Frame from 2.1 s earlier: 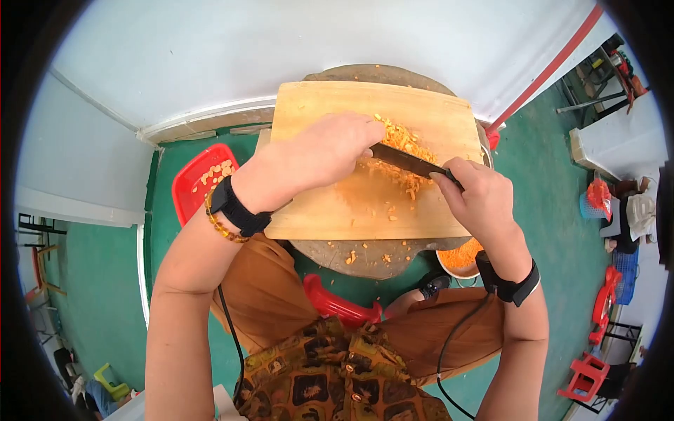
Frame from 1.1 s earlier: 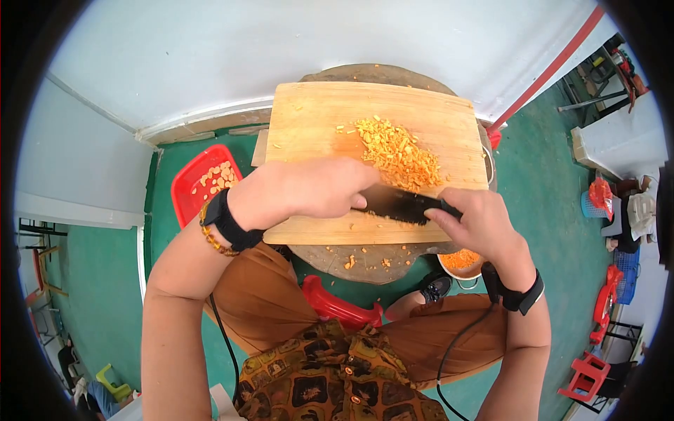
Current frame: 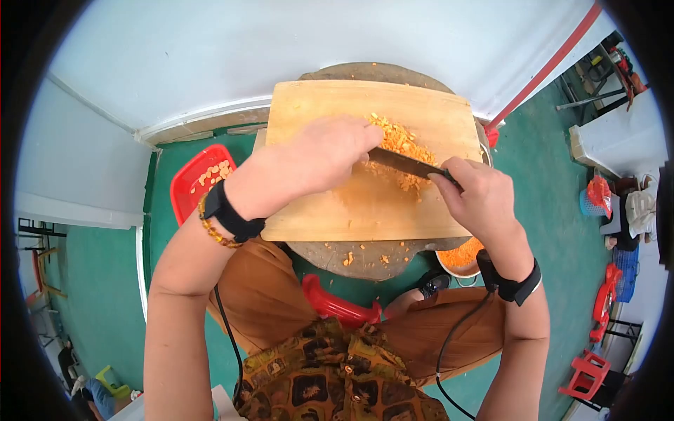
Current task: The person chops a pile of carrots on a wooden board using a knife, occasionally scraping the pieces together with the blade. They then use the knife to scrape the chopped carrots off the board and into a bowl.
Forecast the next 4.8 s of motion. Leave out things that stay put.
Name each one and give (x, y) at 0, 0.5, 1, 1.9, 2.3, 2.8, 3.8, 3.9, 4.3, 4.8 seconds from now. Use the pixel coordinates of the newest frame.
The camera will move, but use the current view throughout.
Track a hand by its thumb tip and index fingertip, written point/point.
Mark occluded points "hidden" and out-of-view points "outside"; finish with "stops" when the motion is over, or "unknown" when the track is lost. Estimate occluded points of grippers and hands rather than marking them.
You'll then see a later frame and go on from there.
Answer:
right hand: (440, 177)/(456, 180) (434, 183)/(452, 186) (430, 181)/(446, 184) (430, 186)/(448, 190) (428, 186)/(444, 189) (428, 183)/(445, 185) (435, 179)/(453, 182) (433, 176)/(450, 180) (438, 175)/(456, 178) (436, 173)/(454, 176)

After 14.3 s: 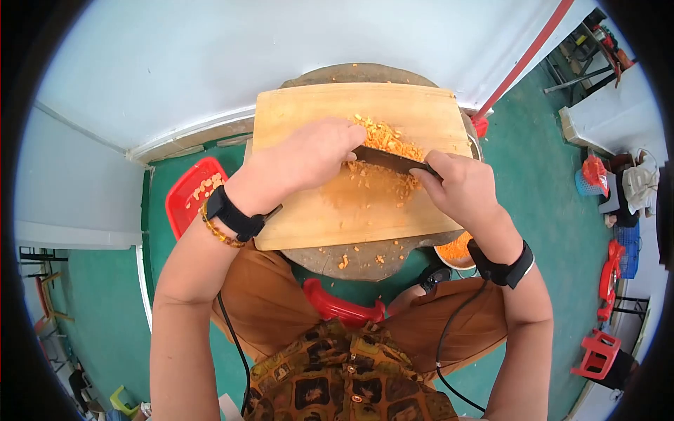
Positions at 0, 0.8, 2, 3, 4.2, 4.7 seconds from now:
right hand: (418, 170)/(440, 174) (422, 172)/(441, 164) (436, 167)/(424, 144) (443, 161)/(433, 141) (438, 169)/(428, 149) (437, 166)/(426, 145)

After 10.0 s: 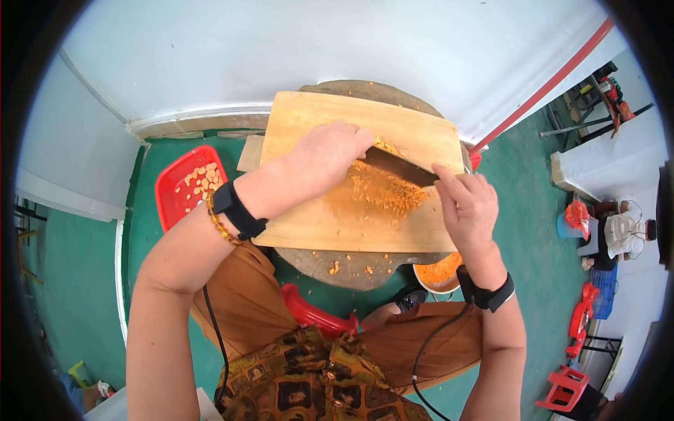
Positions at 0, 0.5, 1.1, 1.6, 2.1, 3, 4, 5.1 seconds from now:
large dark kitchen knife: (402, 167) (400, 169) (398, 171) (411, 147) (390, 154) (384, 149) (377, 148) (382, 138)
left hand: (348, 152)/(352, 149) (352, 152)/(353, 147) (349, 155)/(349, 150) (328, 83)/(329, 81) (341, 93)/(341, 99) (343, 103)/(342, 105) (344, 160)/(343, 139) (345, 171)/(346, 161)
right hand: (440, 185)/(436, 167) (438, 185)/(433, 169) (432, 191)/(429, 173) (439, 204)/(436, 182) (406, 207)/(413, 177) (405, 196)/(407, 168) (397, 197)/(402, 163) (402, 196)/(409, 159)

